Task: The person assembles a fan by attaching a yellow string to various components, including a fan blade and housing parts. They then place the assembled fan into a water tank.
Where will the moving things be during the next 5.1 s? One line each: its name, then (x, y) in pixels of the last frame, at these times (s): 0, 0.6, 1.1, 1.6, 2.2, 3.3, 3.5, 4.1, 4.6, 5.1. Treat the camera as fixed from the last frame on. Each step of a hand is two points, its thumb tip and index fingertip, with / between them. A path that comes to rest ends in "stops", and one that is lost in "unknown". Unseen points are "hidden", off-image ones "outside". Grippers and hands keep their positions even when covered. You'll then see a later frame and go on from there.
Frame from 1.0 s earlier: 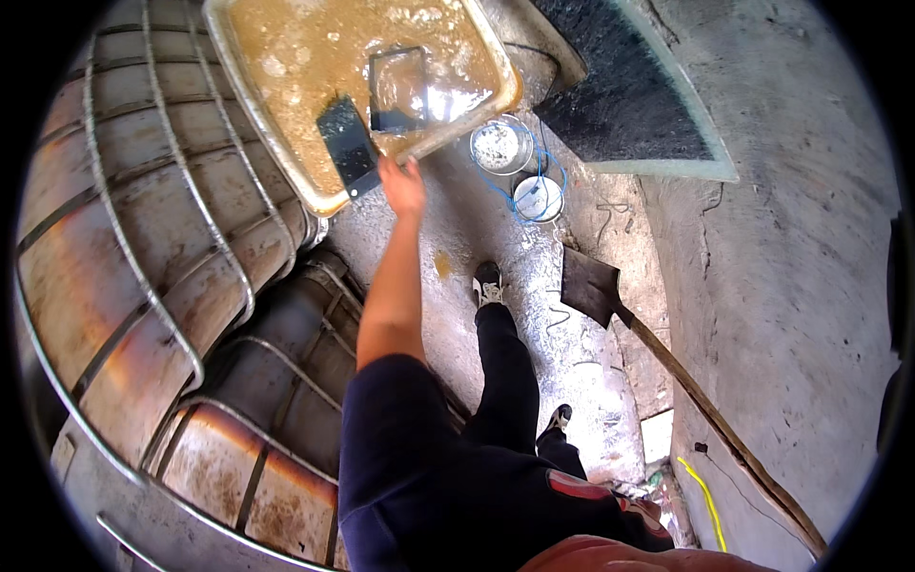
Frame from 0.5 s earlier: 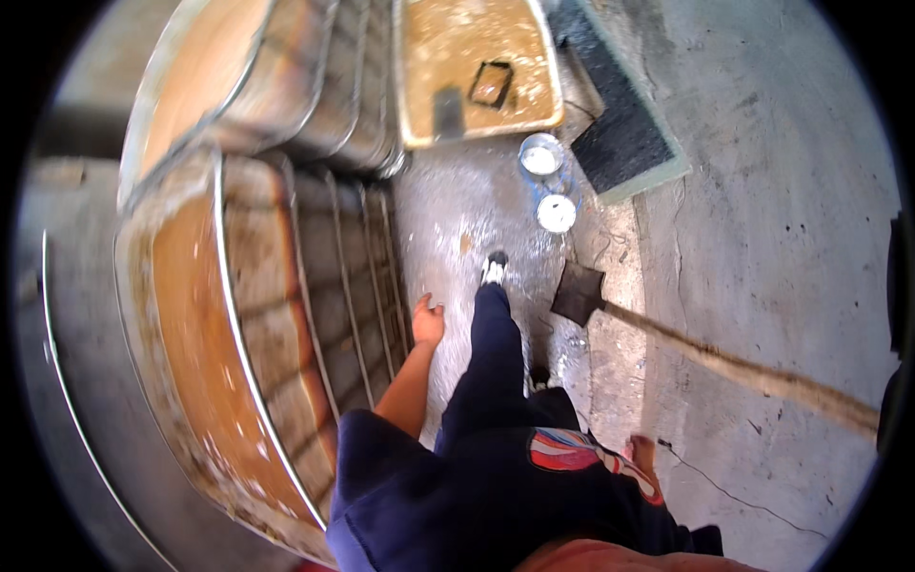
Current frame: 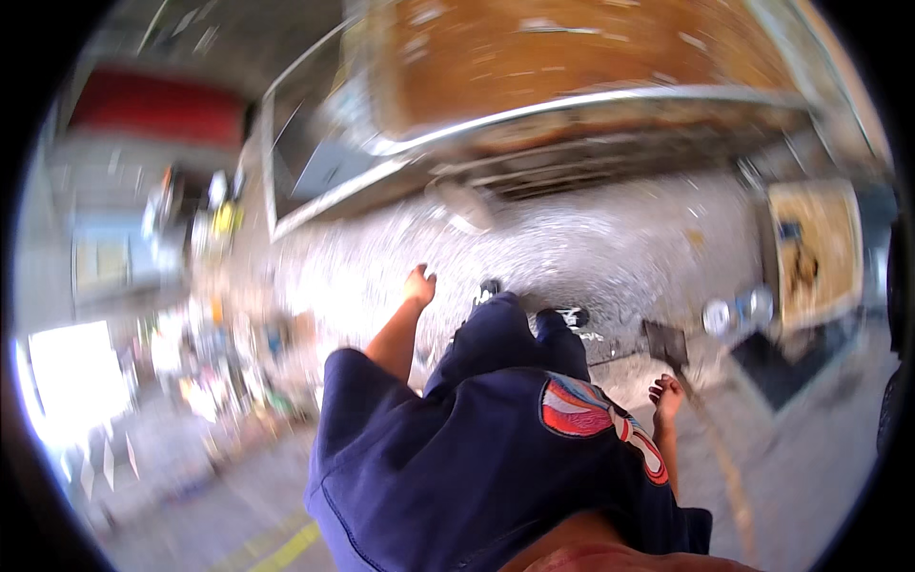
left hand: (433, 275)/(423, 265) (336, 413)/(336, 414) (274, 377)/(273, 379) (258, 358)/(263, 361) (171, 217)/(171, 216) (195, 95)/(196, 93) (205, 76)/(205, 75) (230, 9)/(232, 8) outside outside
right hand: (664, 376)/(662, 375) (401, 260)/(405, 257) (296, 215)/(299, 217) (166, 218)/(169, 231) (221, 148)/(224, 152) (224, 73)/(225, 75) (230, 43)/(231, 45) (220, 2)/(222, 2) outside outside

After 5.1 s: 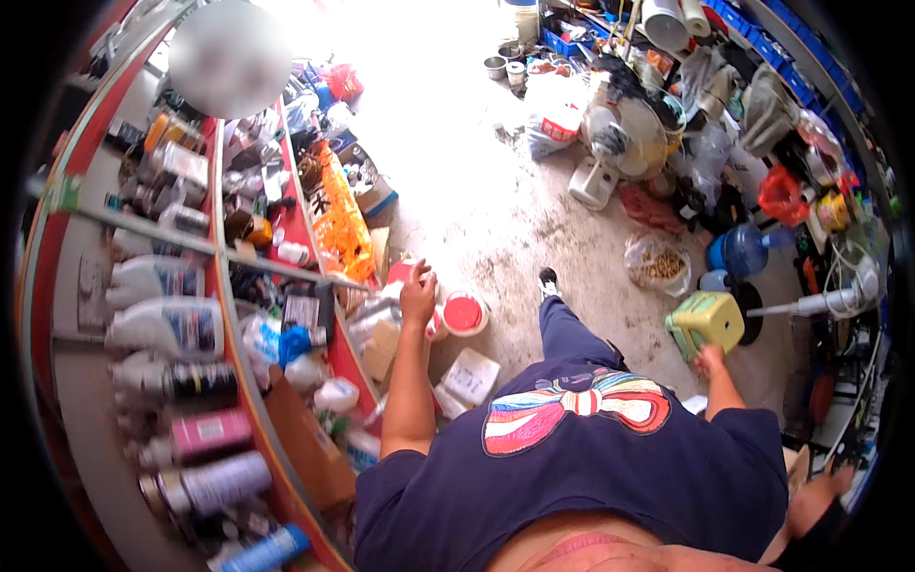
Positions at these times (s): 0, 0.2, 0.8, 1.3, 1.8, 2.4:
left hand: (432, 274)/(422, 261) (417, 213)/(412, 208) outside outside outside outside/(354, 1)
right hand: (701, 346)/(699, 350) (686, 278)/(684, 281) (363, 23)/(362, 21) outside outside outside

